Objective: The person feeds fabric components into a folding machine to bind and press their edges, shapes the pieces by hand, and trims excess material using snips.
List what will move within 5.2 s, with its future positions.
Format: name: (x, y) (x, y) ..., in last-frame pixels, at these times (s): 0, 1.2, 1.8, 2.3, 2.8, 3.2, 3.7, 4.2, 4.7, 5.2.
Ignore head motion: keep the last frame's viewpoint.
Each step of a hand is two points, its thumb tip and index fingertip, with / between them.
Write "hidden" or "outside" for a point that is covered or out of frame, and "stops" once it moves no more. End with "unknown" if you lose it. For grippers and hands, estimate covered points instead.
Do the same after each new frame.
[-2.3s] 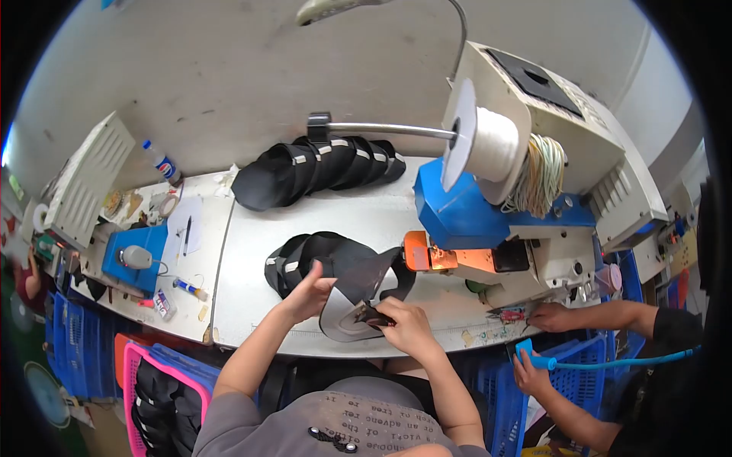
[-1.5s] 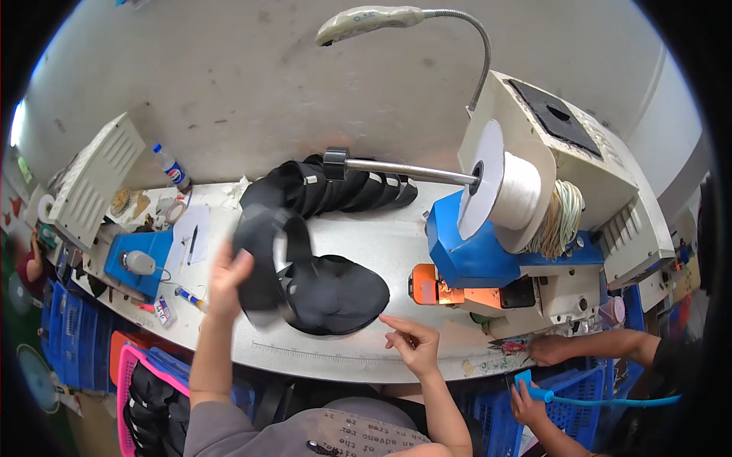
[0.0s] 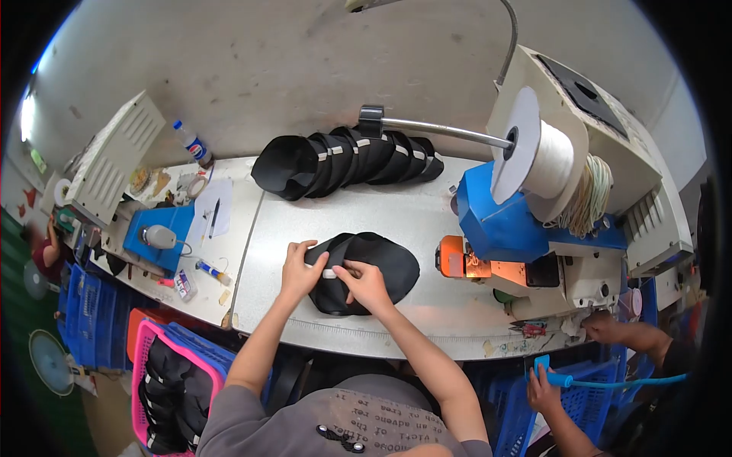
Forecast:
black and grey shoe upper: (368, 272) (417, 324) (409, 318) (425, 317) (421, 314) (414, 312) (407, 281) (403, 278) (407, 270) (413, 278)
small black thread snips: (352, 272) (485, 326) (466, 342) (438, 346) (436, 340) (435, 331) (417, 313) (418, 314) (416, 307) (422, 310)
left hand: (326, 256)/(315, 244) (320, 303)/(383, 295) (366, 319)/(388, 302) (419, 354)/(415, 314) (406, 333)/(405, 313) (405, 326)/(399, 311) (401, 282)/(382, 258) (398, 271)/(382, 248) (398, 270)/(390, 258) (399, 278)/(398, 268)
right hand: (337, 268)/(341, 265) (482, 319)/(465, 315) (440, 336)/(439, 336) (419, 341)/(424, 321) (417, 333)/(425, 332) (417, 326)/(425, 332) (415, 318)/(424, 313) (408, 328)/(418, 319) (412, 316)/(422, 312) (427, 318)/(431, 308)

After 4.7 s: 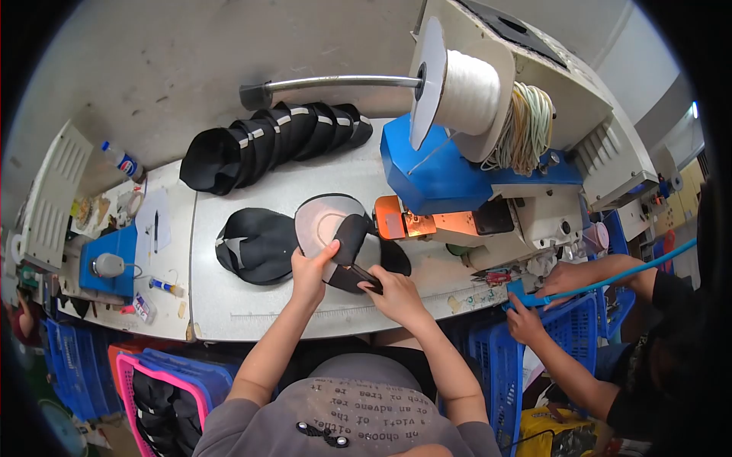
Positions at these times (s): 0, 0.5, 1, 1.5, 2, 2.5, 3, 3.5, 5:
black and grey shoe upper: (344, 241) (353, 248) (337, 243) (343, 239) (375, 206) (385, 210) (392, 213) (393, 218) (397, 237)
small black thread snips: (366, 278) (373, 279) (387, 289) (370, 273) (404, 242) (417, 242) (427, 242) (432, 234) (439, 269)
left hand: (337, 243)/(328, 232) (341, 251)/(339, 241) (322, 235)/(322, 225) (333, 244)/(330, 232) (379, 176)/(375, 168) (390, 177)/(379, 161) (386, 184)/(375, 163) (399, 178)/(389, 160) (404, 160)/(398, 152)
right hand: (364, 287)/(373, 282) (380, 286)/(382, 275) (381, 292)/(388, 282) (363, 277)/(366, 268) (400, 246)/(403, 226) (410, 240)/(415, 224) (428, 248)/(420, 229) (424, 237)/(425, 222) (419, 251)/(421, 258)

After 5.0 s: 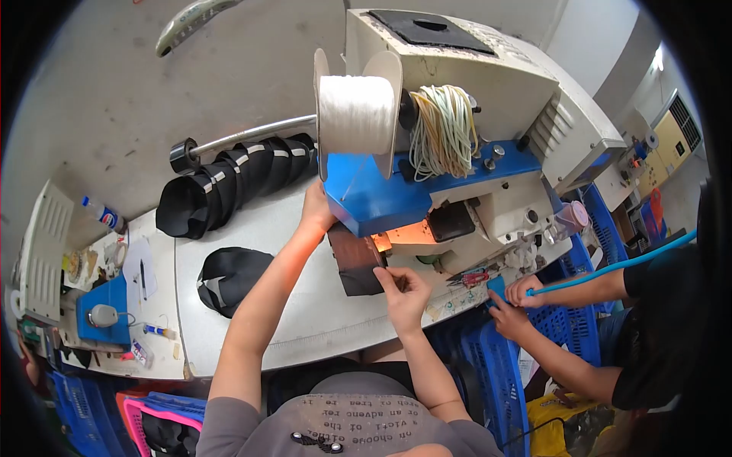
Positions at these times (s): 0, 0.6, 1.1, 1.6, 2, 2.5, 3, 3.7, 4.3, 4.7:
black and grey shoe upper: (356, 258) (349, 250) (354, 258) (360, 265) (361, 266) (352, 263) (352, 263) (352, 282) (355, 275) (351, 262)
small black thread snips: (400, 282) (387, 253) (397, 285) (404, 291) (405, 284) (385, 256) (392, 283) (397, 275) (388, 262) hidden
left hand: (352, 183)/(348, 175) (343, 172)/(349, 175) (318, 248)/(337, 227) (341, 275)/(364, 261) (339, 266)/(361, 253) (329, 250)/(347, 237) (326, 267)/(359, 250) (329, 260)/(355, 242) (324, 258)/(347, 236) (340, 356)/(368, 331)
right hand: (377, 268)/(381, 275) (368, 238)/(376, 245) (376, 277)/(380, 277) (386, 278)/(384, 279) (382, 271)/(383, 270) (371, 248)/(379, 257) (370, 276)/(372, 276) (376, 261)/(380, 269) (375, 250)/(381, 243) (408, 268)/(407, 262)

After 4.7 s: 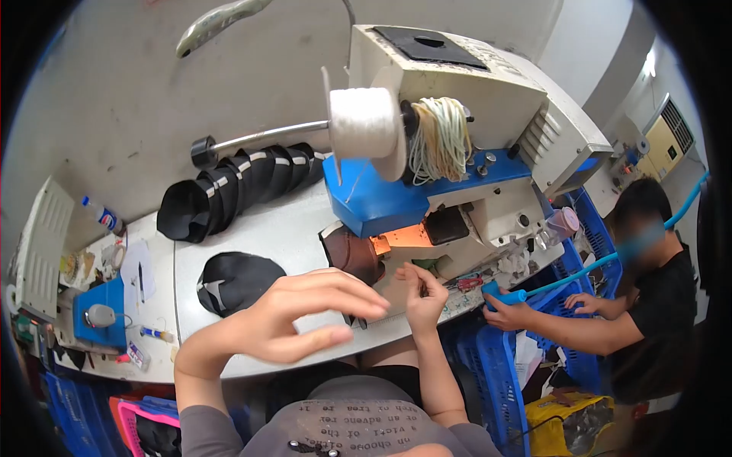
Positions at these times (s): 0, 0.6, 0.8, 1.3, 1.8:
right hand: (406, 270)/(405, 264) (423, 286)/(416, 283) (444, 289)/(437, 283) (435, 295)/(430, 289) (447, 289)/(440, 281)

